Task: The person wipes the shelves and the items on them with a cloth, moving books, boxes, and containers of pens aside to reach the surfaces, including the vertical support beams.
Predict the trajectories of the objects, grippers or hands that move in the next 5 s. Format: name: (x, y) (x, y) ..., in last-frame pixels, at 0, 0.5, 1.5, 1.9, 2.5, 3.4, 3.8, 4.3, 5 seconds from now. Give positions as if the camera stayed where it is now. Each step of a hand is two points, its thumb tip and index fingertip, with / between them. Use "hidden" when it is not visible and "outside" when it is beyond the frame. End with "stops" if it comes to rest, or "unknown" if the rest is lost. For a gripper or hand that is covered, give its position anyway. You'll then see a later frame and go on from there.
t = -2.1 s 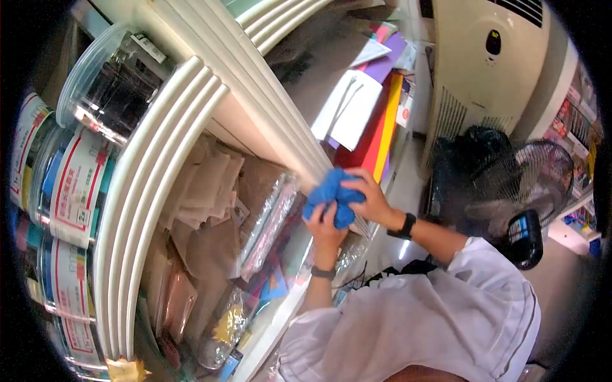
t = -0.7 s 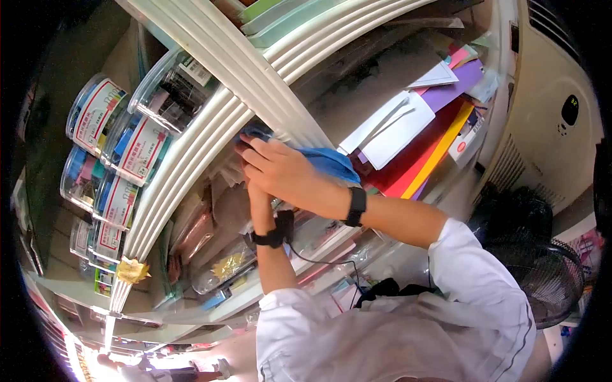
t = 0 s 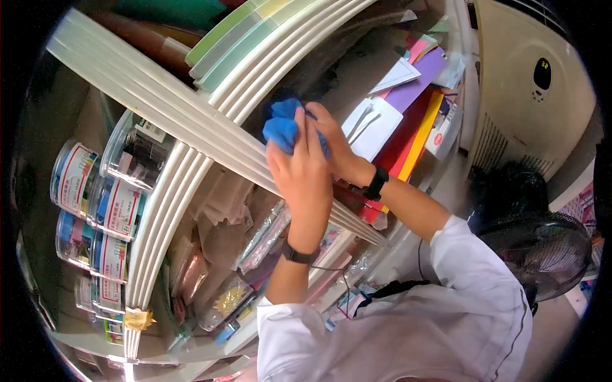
blue cleaning cloth: (287, 126) (334, 68) (291, 135) (326, 184) (357, 222) (353, 230) (301, 288) (248, 334) (282, 304)
left hand: (312, 148)/(309, 120) (348, 92)/(348, 68) (327, 169)/(323, 148) (346, 213)/(348, 192) (362, 250)/(370, 227) (356, 255)/(355, 237) (305, 305)/(295, 291) (256, 346)/(243, 338) (290, 318)/(280, 310)
right hand: (300, 138)/(298, 119) (352, 74)/(347, 70) (294, 144)/(287, 132) (333, 186)/(320, 170) (365, 224)/(360, 212) (360, 234)/(360, 220) (314, 293)/(308, 282) (254, 336)/(249, 334) (295, 311)/(283, 304)

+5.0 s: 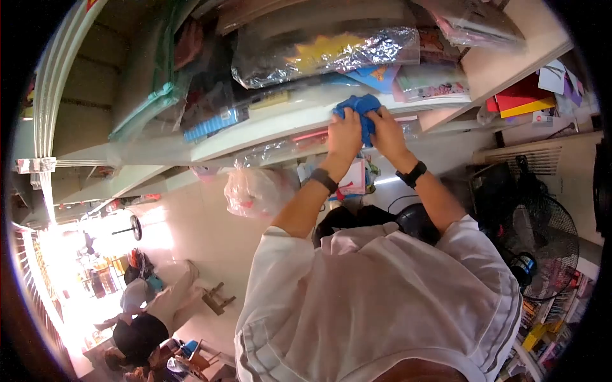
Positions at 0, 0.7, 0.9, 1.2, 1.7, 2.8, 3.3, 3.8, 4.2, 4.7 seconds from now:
blue cleaning cloth: (360, 113) (332, 120) (280, 133) (213, 156) (166, 182) (125, 173) (146, 173) (133, 177) (135, 162) (137, 173)
left hand: (352, 138)/(350, 120) (326, 148)/(324, 129) (275, 162)/(270, 138) (218, 179)/(208, 162) (170, 194)/(158, 185) (130, 177)/(119, 174) (152, 176)/(140, 173) (137, 186)/(128, 178) (140, 174)/(133, 162) (141, 187)/(136, 173)
right hand: (372, 132)/(366, 114) (343, 130)/(339, 118) (293, 141)/(288, 132) (224, 160)/(217, 154) (176, 187)/(169, 174) (137, 178)/(128, 166) (154, 179)/(147, 171) (143, 184)/(135, 175) (141, 166)/(136, 160) (144, 181)/(138, 174)

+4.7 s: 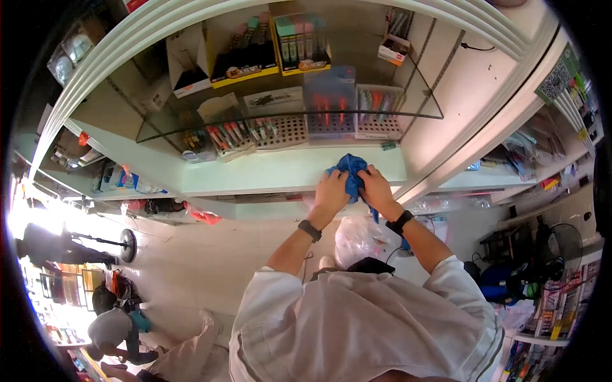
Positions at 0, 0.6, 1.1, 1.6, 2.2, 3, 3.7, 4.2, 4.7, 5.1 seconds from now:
blue cleaning cloth: (350, 173) (318, 161) (356, 169) (306, 171) (392, 172) (320, 162) (276, 190) (345, 75) (406, 96) (350, 93)
left hand: (345, 195)/(346, 172) (316, 182)/(311, 164) (351, 193)/(352, 170) (309, 192)/(300, 173) (386, 197)/(387, 176) (317, 180)/(314, 160) (267, 197)/(266, 183) (328, 108)/(336, 76) (398, 115)/(403, 87) (347, 128)/(344, 98)
right hand: (363, 189)/(359, 175) (332, 177)/(326, 163) (367, 189)/(365, 172) (320, 178)/(314, 169) (400, 193)/(398, 175) (331, 174)/(325, 160) (286, 199)/(282, 185) (365, 93)/(356, 69) (423, 108)/(421, 92) (370, 112)/(365, 94)

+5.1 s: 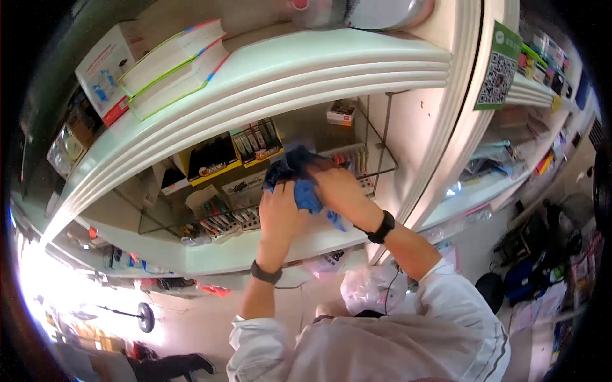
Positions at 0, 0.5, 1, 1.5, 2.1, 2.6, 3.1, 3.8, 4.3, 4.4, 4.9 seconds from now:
blue cleaning cloth: (298, 176) (323, 160) (340, 175) (160, 227) (190, 211) (188, 216) (234, 195) (336, 185) (283, 180) (306, 173) (347, 187)
left hand: (301, 209)/(293, 183) (324, 177)/(320, 163) (339, 203)/(336, 184) (163, 244)/(156, 230) (190, 232)/(184, 218) (188, 236)/(185, 219) (223, 207)/(220, 188) (329, 210)/(326, 190) (277, 183)/(271, 167) (301, 171)/(296, 155) (334, 201)/(337, 182)
right hand: (321, 188)/(313, 172) (344, 168)/(335, 159) (359, 181)/(349, 172) (175, 230)/(167, 222) (208, 223)/(201, 206) (205, 231)/(197, 216) (249, 198)/(244, 192) (353, 189)/(340, 179) (284, 168)/(284, 165) (311, 157)/(306, 151) (361, 184)/(353, 177)

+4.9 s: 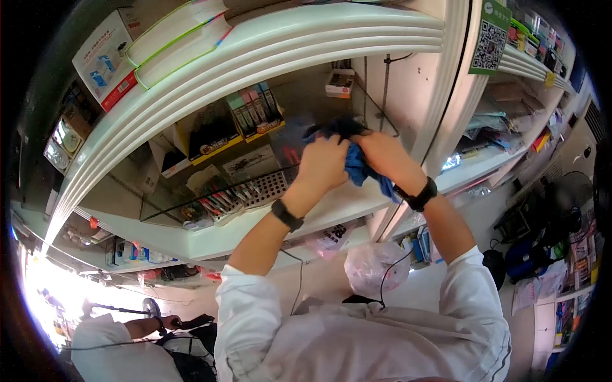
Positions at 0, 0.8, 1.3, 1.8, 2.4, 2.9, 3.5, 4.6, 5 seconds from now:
blue cleaning cloth: (351, 153) (282, 133) (252, 174) (235, 149) (245, 164) (272, 165) (268, 160) (86, 128) (67, 157)
left hand: (339, 167)/(341, 148) (271, 134)/(268, 120) (236, 189)/(232, 183) (222, 152)/(220, 134) (222, 171)/(222, 158) (243, 138)/(238, 131) (244, 147)/(239, 131) (89, 148)/(88, 135) (70, 165)/(71, 160)
right hand: (364, 149)/(356, 143) (281, 125)/(282, 124) (256, 164)/(259, 163) (239, 140)/(240, 140) (237, 154)/(236, 152) (251, 141)/(254, 141) (250, 131)/(245, 124) (88, 139)/(89, 122) (66, 167)/(72, 158)

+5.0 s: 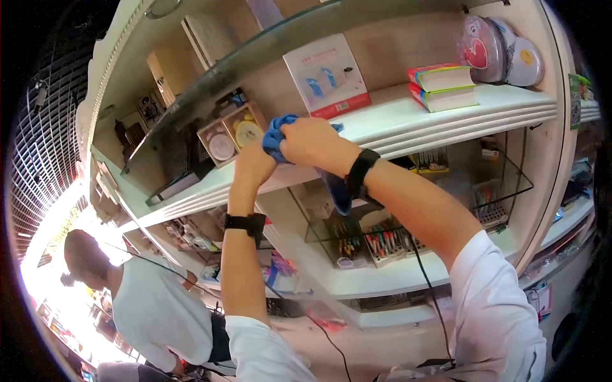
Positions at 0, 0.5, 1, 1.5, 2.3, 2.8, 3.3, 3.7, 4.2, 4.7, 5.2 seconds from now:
blue cleaning cloth: (278, 138) (297, 123) outside outside (280, 22) (205, 66) (259, 25) outside outside outside (523, 46)
left hand: (275, 148)/(271, 146) (284, 130)/(287, 115) (311, 19)/(319, 2) outside (272, 38)/(277, 22) (202, 96)/(199, 75) (256, 52)/(252, 43) (351, 13)/outside outside outside (506, 23)/(513, 11)
right hand: (285, 144)/(290, 141) (312, 134)/(296, 111) (340, 4)/outside outside (299, 26)/(296, 22) (215, 79)/(212, 76) (271, 47)/(267, 40) (391, 4)/outside outside (491, 3)/(488, 1) (520, 22)/(512, 11)

